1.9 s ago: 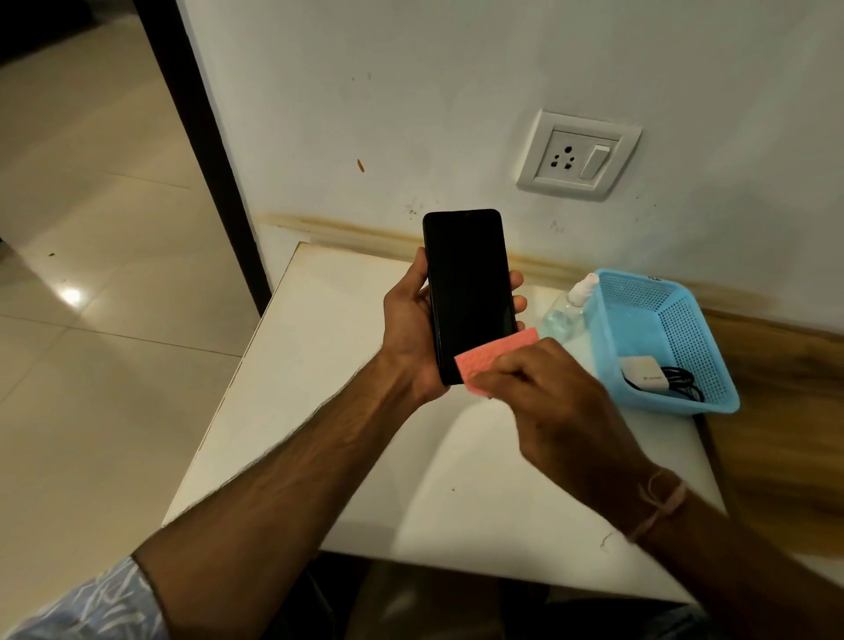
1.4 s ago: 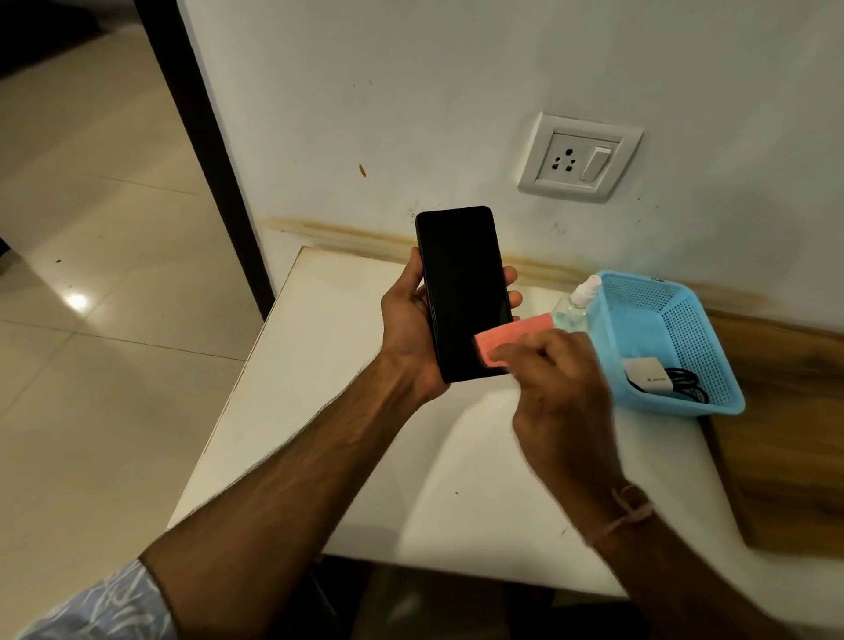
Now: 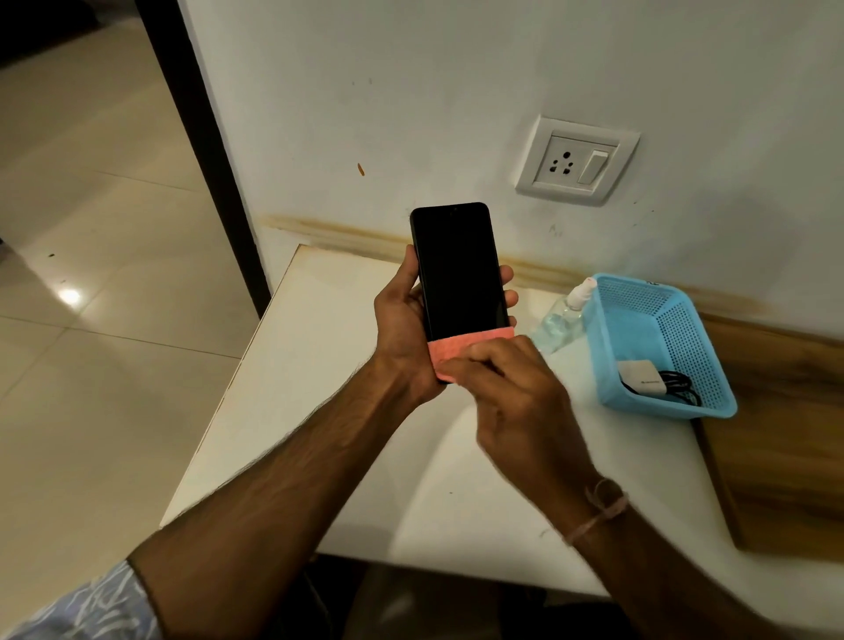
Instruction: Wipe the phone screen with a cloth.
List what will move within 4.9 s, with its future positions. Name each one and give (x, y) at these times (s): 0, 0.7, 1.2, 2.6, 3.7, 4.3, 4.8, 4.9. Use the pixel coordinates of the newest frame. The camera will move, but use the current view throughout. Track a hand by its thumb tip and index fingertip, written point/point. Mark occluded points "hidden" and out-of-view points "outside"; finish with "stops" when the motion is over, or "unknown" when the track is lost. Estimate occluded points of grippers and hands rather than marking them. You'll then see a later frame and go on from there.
black smartphone: (462, 289) (473, 291) (473, 294) (466, 289) (482, 298) stops
pink cleaning cloth: (472, 355) (514, 292) (483, 298) (507, 320) (521, 207) (514, 208) (478, 330) (490, 280)
left hand: (430, 244)/(504, 264) (436, 244)/(500, 268) (436, 246)/(501, 274) (429, 238)/(502, 264) (449, 247)/(510, 272) (458, 248)/(508, 278) (445, 250)/(512, 280) (452, 251)/(511, 283)
right hand: (500, 364)/(470, 345) (528, 314)/(497, 292) (493, 333)/(461, 311) (527, 346)/(496, 326) (519, 225)/(501, 213) (509, 226)/(495, 209) (481, 336)/(461, 317) (486, 298)/(471, 275)

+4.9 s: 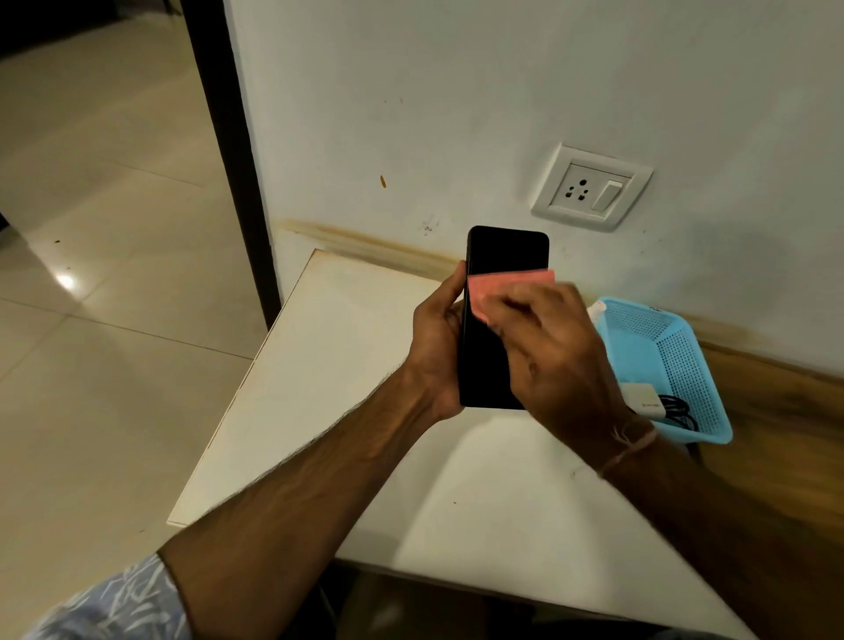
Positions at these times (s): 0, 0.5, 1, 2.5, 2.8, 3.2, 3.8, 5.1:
black smartphone: (505, 317) (504, 322) (500, 313) (482, 309) (480, 305) (477, 309) stops
pink cleaning cloth: (510, 298) (503, 289) (500, 295) (479, 319) (516, 367) (487, 372) (501, 363) (489, 353)
left hand: (474, 268)/(528, 303) (478, 272)/(531, 303) (471, 263)/(526, 293) (451, 259)/(517, 286) (449, 256)/(521, 277) (442, 264)/(518, 285) (438, 267)/(515, 280) (439, 267)/(510, 292)
right hand: (505, 315)/(492, 293) (492, 311)/(482, 291) (492, 328)/(477, 284) (480, 369)/(458, 321) (527, 411)/(494, 365) (493, 414)/(458, 369) (521, 402)/(485, 356) (491, 403)/(465, 346)

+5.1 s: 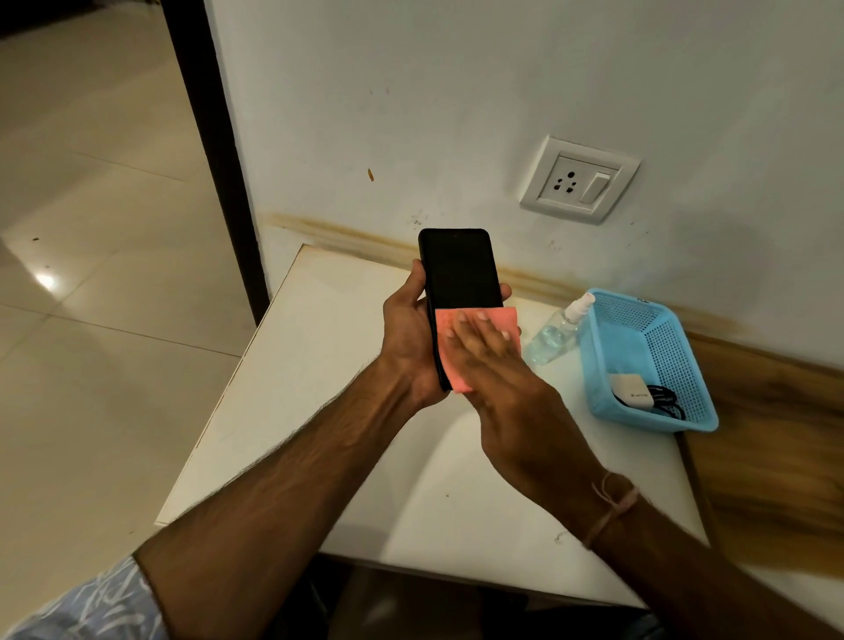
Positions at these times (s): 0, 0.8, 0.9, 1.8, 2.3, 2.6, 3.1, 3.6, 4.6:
black smartphone: (466, 309) (470, 307) (467, 307) (466, 304) (475, 310) (469, 310) (458, 305) (472, 313) (482, 319)
pink cleaning cloth: (479, 346) (500, 340) (495, 330) (498, 341) (496, 314) (467, 325) (462, 330) (466, 331) (495, 305)
left hand: (427, 261)/(499, 285) (434, 259)/(507, 283) (433, 259)/(506, 284) (436, 257)/(508, 282) (442, 260)/(513, 289) (436, 260)/(507, 288) (430, 258)/(497, 285) (441, 260)/(508, 292) (452, 265)/(517, 295)
right hand: (482, 396)/(454, 340) (496, 369)/(483, 324) (485, 361)/(474, 313) (499, 365)/(483, 328) (492, 345)/(480, 308) (462, 360)/(447, 324) (454, 370)/(438, 330) (453, 375)/(444, 327) (464, 341)/(468, 293)

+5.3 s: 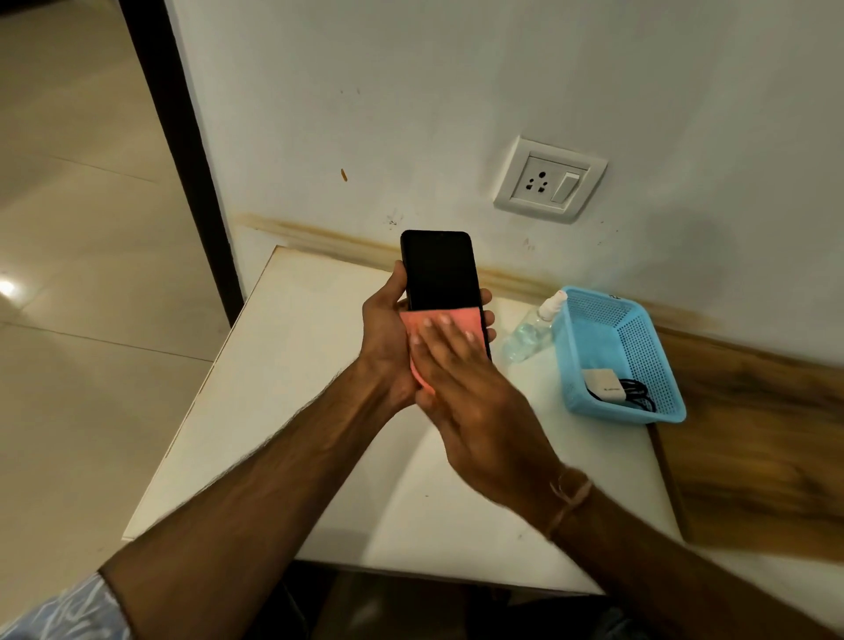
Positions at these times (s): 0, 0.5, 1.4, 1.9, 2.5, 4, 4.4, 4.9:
black smartphone: (447, 311) (458, 318) (446, 312) (448, 311) (443, 309) (450, 317) (449, 334) (431, 366)
pink cleaning cloth: (444, 346) (457, 306) (464, 362) (451, 371) (436, 279) (435, 233) (454, 360) (467, 348)
left hand: (411, 260)/(481, 293) (423, 265)/(486, 293) (413, 261)/(485, 288) (409, 260)/(481, 287) (408, 261)/(468, 281) (419, 270)/(470, 287) (419, 283)/(475, 316) (402, 317)/(446, 335)
right hand: (425, 387)/(420, 334) (430, 353)/(432, 304) (467, 374)/(456, 361) (450, 370)/(436, 367) (431, 293)/(426, 292) (426, 231)/(425, 231) (448, 376)/(439, 351) (457, 354)/(462, 330)

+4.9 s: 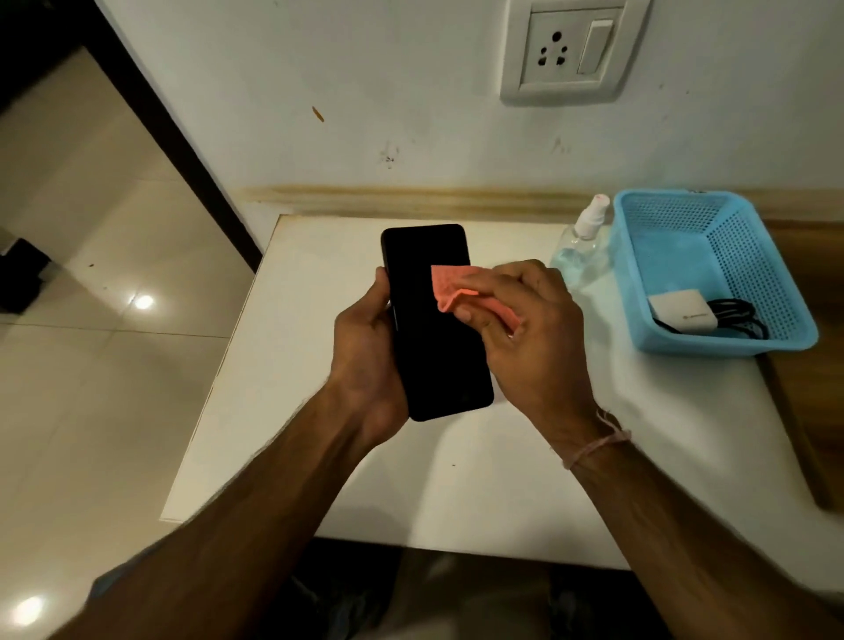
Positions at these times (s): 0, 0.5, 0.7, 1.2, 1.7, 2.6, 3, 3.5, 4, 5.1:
black smartphone: (437, 321) (448, 299) (442, 295) (438, 289) (451, 290) (475, 297) (474, 298) (472, 297) (476, 301) (480, 304)
pink cleaning cloth: (473, 293) (454, 293) (444, 315) (450, 323) (473, 302) (492, 234) (498, 225) (507, 218) (510, 219) (477, 219)
left hand: (389, 268)/(453, 281) (404, 255)/(459, 275) (397, 254)/(456, 275) (394, 255)/(457, 268) (399, 251)/(464, 268) (435, 256)/(488, 264) (434, 254)/(488, 263) (430, 256)/(487, 262) (431, 257)/(484, 267) (442, 265)/(496, 268)
right hand: (461, 302)/(464, 271) (441, 312)/(441, 297) (446, 338)/(434, 334) (444, 326)/(454, 321) (467, 316)/(462, 305) (472, 258)/(466, 233) (488, 245)/(485, 218) (502, 232)/(510, 200) (501, 234)/(506, 203) (470, 245)/(456, 219)

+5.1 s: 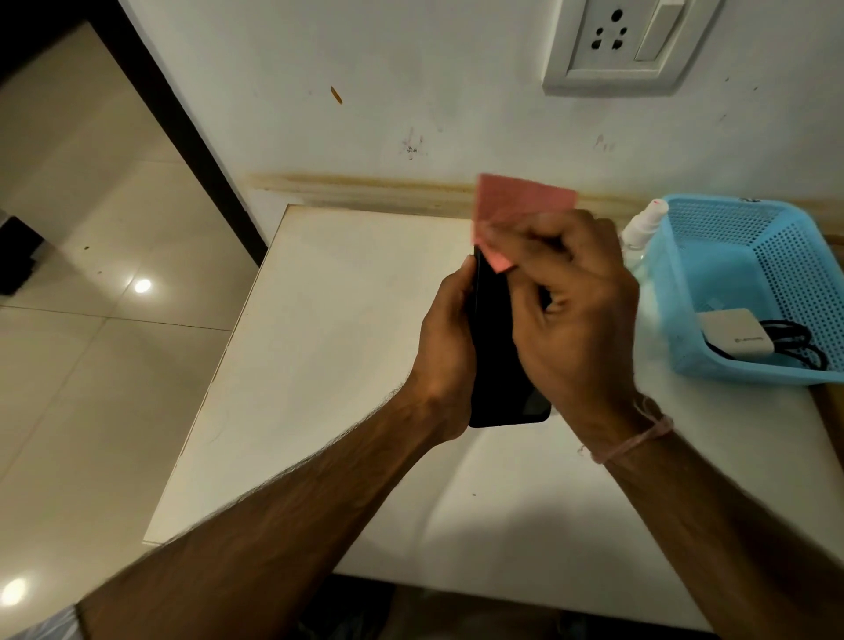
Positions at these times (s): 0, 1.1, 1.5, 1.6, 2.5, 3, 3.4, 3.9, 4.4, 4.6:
black smartphone: (514, 317) (513, 312) (513, 310) (516, 306) (499, 296) (473, 279) (502, 310) (515, 318) (487, 297) (503, 308)
pink cleaning cloth: (522, 220) (515, 215) (511, 211) (549, 193) (510, 257) (487, 271) (516, 233) (531, 227) (507, 237) (521, 228)
left hand: (473, 270)/(535, 278) (470, 264)/(530, 267) (470, 264)/(524, 261) (470, 261)/(526, 261) (452, 246)/(515, 264) (429, 226)/(494, 246) (460, 253)/(518, 269) (469, 258)/(524, 271) (447, 240)/(507, 261) (461, 250)/(517, 270)
right hand: (512, 250)/(497, 220) (527, 241)/(511, 210) (513, 245)/(500, 209) (545, 232)/(534, 198) (510, 272)/(501, 245) (477, 290)/(462, 258) (491, 276)/(477, 222) (492, 266)/(495, 204) (481, 274)/(482, 216) (486, 268)/(487, 206)

